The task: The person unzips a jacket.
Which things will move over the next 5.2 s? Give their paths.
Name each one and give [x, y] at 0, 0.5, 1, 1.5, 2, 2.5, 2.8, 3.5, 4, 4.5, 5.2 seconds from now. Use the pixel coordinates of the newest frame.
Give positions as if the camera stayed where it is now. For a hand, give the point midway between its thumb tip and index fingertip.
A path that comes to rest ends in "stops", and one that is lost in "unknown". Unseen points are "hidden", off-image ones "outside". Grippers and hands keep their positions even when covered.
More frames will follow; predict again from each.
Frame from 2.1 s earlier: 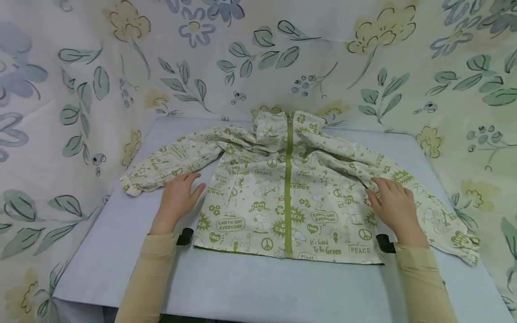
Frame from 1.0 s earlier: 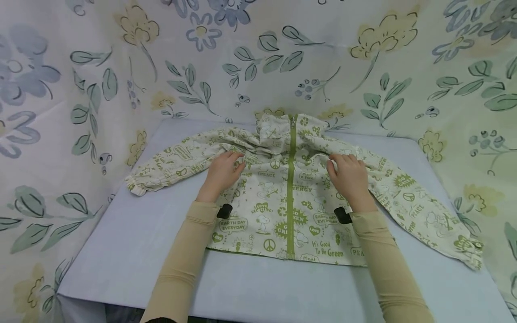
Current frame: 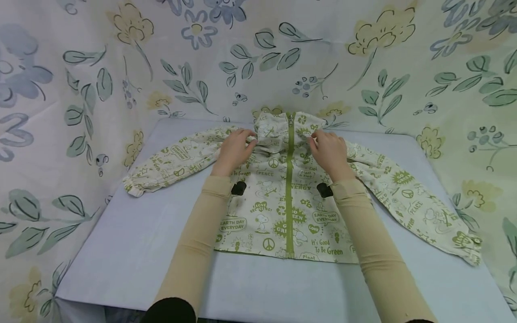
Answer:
left hand: [255, 137] [266, 129] [280, 119] [284, 113] [287, 115] [289, 122] [289, 125] [290, 124] [291, 121] [288, 117] [281, 116]
right hand: [311, 138] [303, 135] [301, 133] [299, 135] [300, 137] [294, 136] [293, 135] [292, 134] [294, 131] [292, 136] [292, 147]

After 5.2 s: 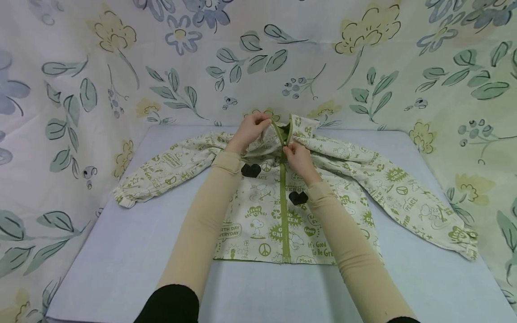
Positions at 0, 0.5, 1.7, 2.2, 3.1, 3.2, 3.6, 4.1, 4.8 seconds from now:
left hand: [270, 119] [271, 120] [264, 110] [262, 105] [256, 105] [256, 105] [290, 134] [284, 160] [277, 149]
right hand: [283, 149] [283, 156] [284, 165] [282, 164] [287, 164] [287, 164] [287, 164] [288, 165] [287, 153]

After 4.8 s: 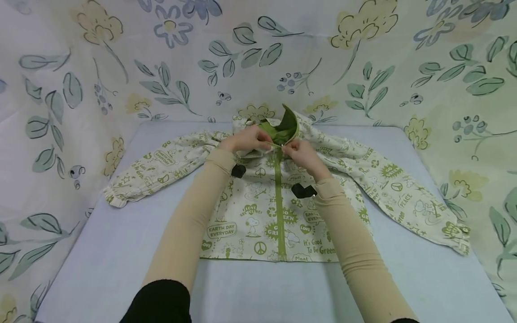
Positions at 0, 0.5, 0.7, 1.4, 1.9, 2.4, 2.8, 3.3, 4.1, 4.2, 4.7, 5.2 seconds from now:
left hand: [273, 146] [274, 139] [274, 137] [270, 128] [267, 123] [265, 120] [264, 117] [263, 116] [261, 116] [260, 116] [257, 113] [256, 113]
right hand: [282, 150] [282, 148] [281, 149] [279, 155] [278, 156] [277, 166] [278, 171] [279, 176] [279, 183] [279, 184] [280, 189] [280, 191]

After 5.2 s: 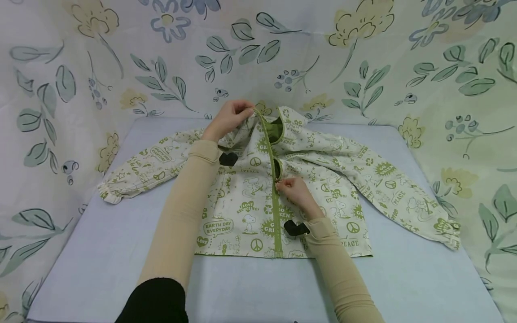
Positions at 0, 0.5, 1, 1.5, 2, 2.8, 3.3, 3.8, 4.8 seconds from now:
left hand: [254, 110] [248, 115] [272, 132] [286, 173] [270, 178] [270, 169] [270, 165] [269, 161] [267, 155]

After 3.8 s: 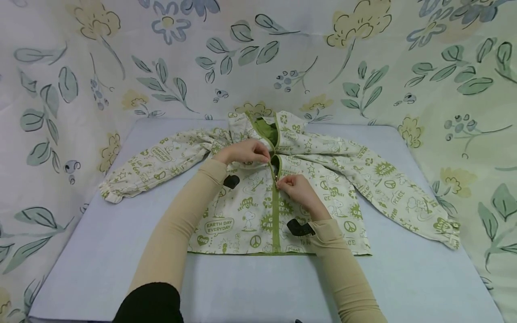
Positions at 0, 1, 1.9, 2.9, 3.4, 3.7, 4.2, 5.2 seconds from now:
left hand: [268, 161] [266, 155] [264, 151] [262, 148] [261, 146] [260, 145] [259, 146] [285, 183]
right hand: [277, 186] [276, 193] [277, 204] [276, 210] [276, 213] [275, 215] [278, 214] [282, 210]

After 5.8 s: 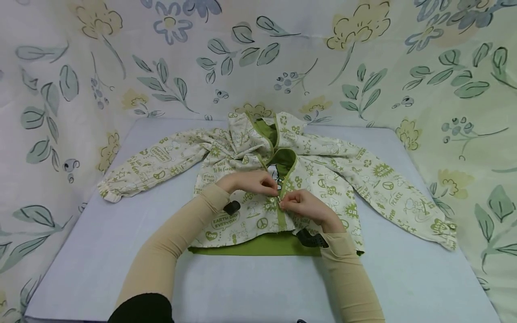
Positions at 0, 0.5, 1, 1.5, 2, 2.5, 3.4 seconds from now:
left hand: [273, 197] [272, 195] [269, 190] [267, 185] [263, 173] [258, 177] [261, 190]
right hand: [282, 209] [281, 213] [282, 218] [281, 220] [280, 226] stops

